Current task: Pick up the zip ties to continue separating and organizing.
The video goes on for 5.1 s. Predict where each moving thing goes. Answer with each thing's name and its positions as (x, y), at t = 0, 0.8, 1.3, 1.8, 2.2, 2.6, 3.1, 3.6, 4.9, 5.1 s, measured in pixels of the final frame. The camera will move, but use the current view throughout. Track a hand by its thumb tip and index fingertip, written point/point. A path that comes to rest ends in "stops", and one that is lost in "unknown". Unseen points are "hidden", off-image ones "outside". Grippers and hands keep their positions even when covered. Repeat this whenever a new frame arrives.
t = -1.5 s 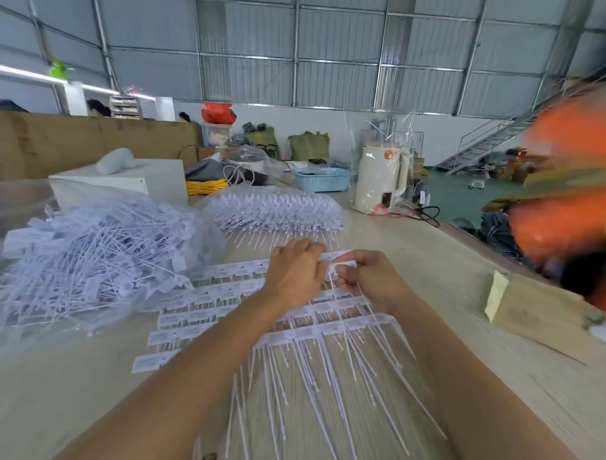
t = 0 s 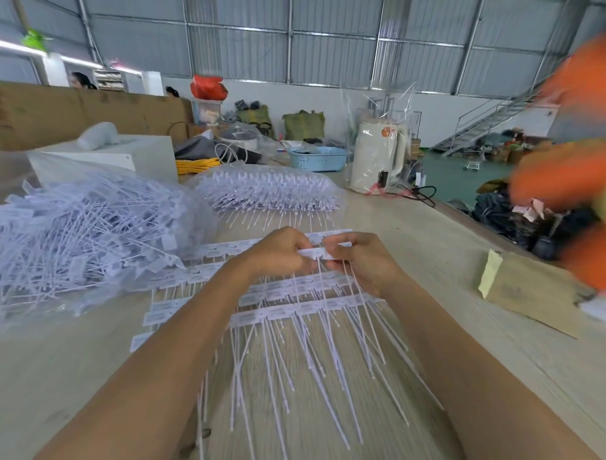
white zip ties with tags: (317, 254) (318, 241) (303, 236) (316, 238) (314, 241) (321, 238) (303, 210) (325, 208) (354, 234) (334, 241)
left hand: (317, 267)/(315, 264) (316, 236)/(313, 259) (297, 246)/(313, 231) (324, 246)/(313, 226) (311, 231)/(305, 246) (314, 234)/(309, 246) (290, 217)/(303, 191) (315, 203)/(317, 200) (300, 191)/(309, 228) (325, 224)/(319, 230)
right hand: (327, 247)/(325, 245) (335, 237)/(327, 238) (397, 201)/(399, 201) (326, 235)/(322, 241) (318, 242)/(317, 238) (341, 236)/(334, 234) (374, 201)/(375, 196) (335, 200)/(335, 200) (341, 223)/(340, 224) (327, 230)/(325, 227)

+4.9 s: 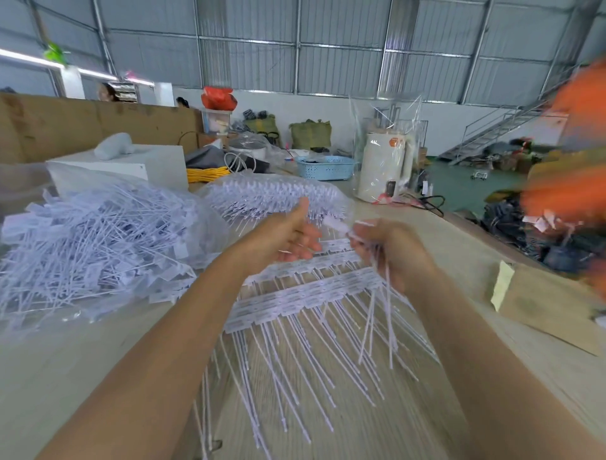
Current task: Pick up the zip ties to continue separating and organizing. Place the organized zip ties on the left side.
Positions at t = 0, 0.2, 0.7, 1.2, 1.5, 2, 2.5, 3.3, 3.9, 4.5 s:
white zip ties with tags: (365, 245) (344, 251) (340, 253) (391, 273) (349, 254) (349, 263) (356, 252) (53, 262) (133, 242) hidden
left hand: (311, 202)/(319, 238) (335, 234)/(329, 240) (328, 247)/(326, 255) (323, 233)/(312, 233) (330, 224)/(323, 228) (353, 226)/(340, 238) (360, 264)/(358, 272) (19, 279)/(26, 300) (105, 248)/(109, 250) (289, 308)/(270, 301)
right hand: (351, 234)/(351, 234) (337, 240)/(335, 237) (333, 252)/(335, 253) (380, 236)/(384, 238) (346, 232)/(341, 231) (346, 234)/(349, 233) (368, 210)/(362, 213) (72, 244)/(81, 249) (170, 242)/(187, 217) (300, 260)/(298, 252)

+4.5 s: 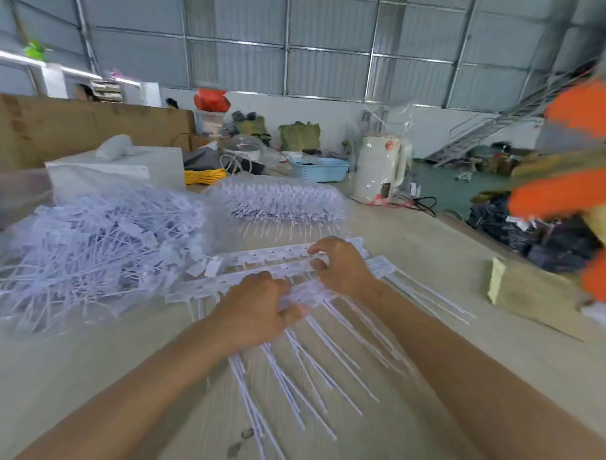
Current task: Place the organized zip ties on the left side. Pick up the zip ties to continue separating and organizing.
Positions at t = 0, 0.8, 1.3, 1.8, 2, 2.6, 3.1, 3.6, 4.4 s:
white zip ties with tags: (303, 296) (313, 287) (317, 293) (383, 267) (384, 271) (377, 272) (380, 271) (377, 273) (350, 282)
left hand: (308, 305)/(287, 299) (323, 281)/(323, 272) (376, 287)/(360, 278) (383, 247)/(380, 275) (383, 252)/(378, 279) (377, 272)/(383, 277) (383, 285)/(373, 264) (374, 262)/(371, 279) (362, 280)/(373, 282)
right hand: (312, 259)/(309, 252) (399, 269)/(405, 274) (392, 286)/(390, 273) (389, 254)/(380, 260) (385, 264)/(388, 273) (409, 235)/(411, 240) (376, 266)/(378, 268) (377, 267)/(380, 271) (410, 241)/(411, 244)

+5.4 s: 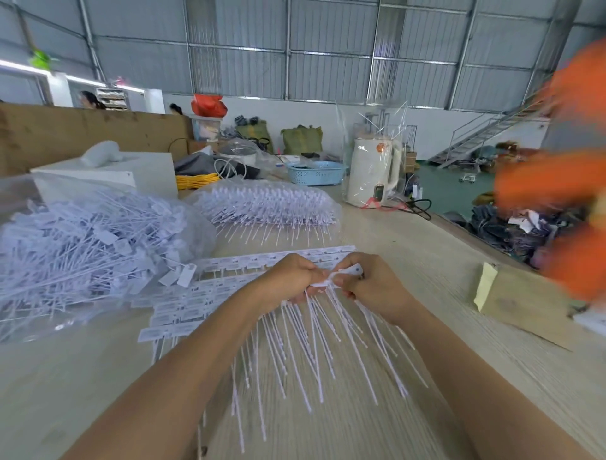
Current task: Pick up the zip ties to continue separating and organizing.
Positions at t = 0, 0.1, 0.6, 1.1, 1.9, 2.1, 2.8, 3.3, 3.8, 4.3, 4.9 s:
white zip ties with tags: (324, 283) (326, 280) (323, 286) (316, 291) (319, 278) (294, 284) (312, 298) (312, 289) (310, 282) (372, 266) (325, 277)
left hand: (329, 274)/(322, 289) (329, 274)/(323, 287) (307, 293)/(323, 295) (318, 285)/(317, 287) (314, 273)/(311, 281) (309, 274)/(306, 283) (301, 304)/(312, 285) (308, 292)/(306, 297) (301, 279)/(298, 289) (299, 280)/(293, 285) (308, 293)/(320, 282)
right hand: (335, 277)/(337, 279) (336, 275)/(335, 274) (354, 259)/(350, 260) (326, 277)/(328, 278) (333, 269)/(327, 265) (369, 249)/(368, 245) (314, 291)/(315, 287) (320, 278)/(326, 272) (318, 272)/(330, 265) (362, 246)/(372, 239) (328, 278)/(336, 277)

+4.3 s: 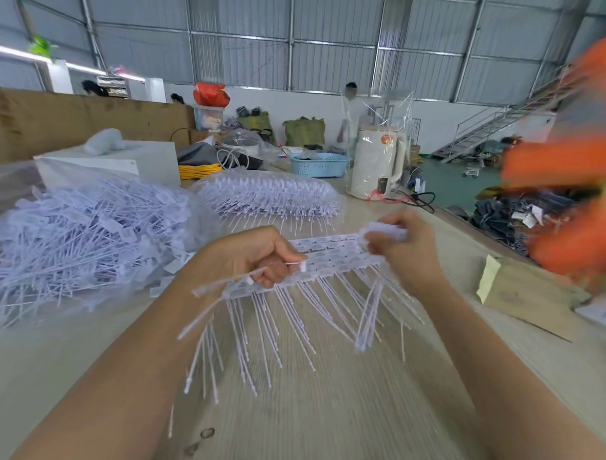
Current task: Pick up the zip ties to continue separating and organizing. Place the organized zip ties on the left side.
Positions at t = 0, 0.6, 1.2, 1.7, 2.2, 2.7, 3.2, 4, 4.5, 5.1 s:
white zip ties with tags: (377, 256) (329, 266) (330, 264) (369, 251) (409, 287) (372, 260) (356, 250) (337, 238) (98, 263) (114, 228)
white zip ties with tags: hidden hidden hidden hidden (320, 271) (257, 285) stops
left hand: (304, 269)/(298, 274) (312, 282)/(324, 272) (318, 270)/(317, 276) (304, 263)/(311, 281) (311, 277)/(311, 267) (332, 249)/(323, 253) (374, 266)/(367, 271) (339, 252)/(325, 271) (71, 283)/(73, 304) (83, 231)/(89, 222)
right hand: (367, 237)/(377, 229) (332, 267)/(341, 266) (330, 262)/(332, 254) (353, 243)/(361, 235) (403, 278)/(406, 279) (359, 250)/(362, 244) (374, 213)/(381, 201) (336, 221)/(329, 218) (91, 246)/(97, 228) (164, 227)/(178, 192)

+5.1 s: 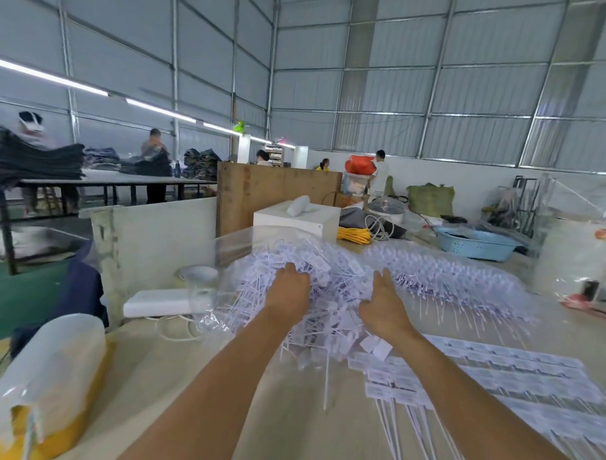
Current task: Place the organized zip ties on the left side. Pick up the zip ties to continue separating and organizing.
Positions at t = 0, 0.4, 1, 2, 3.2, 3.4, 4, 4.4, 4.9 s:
white zip ties with tags: (492, 408) (492, 408) (525, 423) (470, 410) (599, 425) (602, 436) (516, 391) (576, 435) outside
left hand: (296, 288)/(298, 279) (299, 307)/(297, 290) (458, 394)/(462, 399) (307, 328)/(300, 314) (549, 410)/(553, 387) (555, 413)/(518, 419) (491, 387)/(476, 375) (536, 425)/(520, 405) (586, 415)/(575, 409)
right hand: (361, 300)/(375, 267) (347, 314)/(346, 295) (598, 435)/(587, 433) (573, 417)/(552, 405) (566, 410)/(583, 422) (575, 411)/(577, 423) (519, 387)/(516, 385) (576, 430)/(583, 438) (603, 411)/(597, 420)

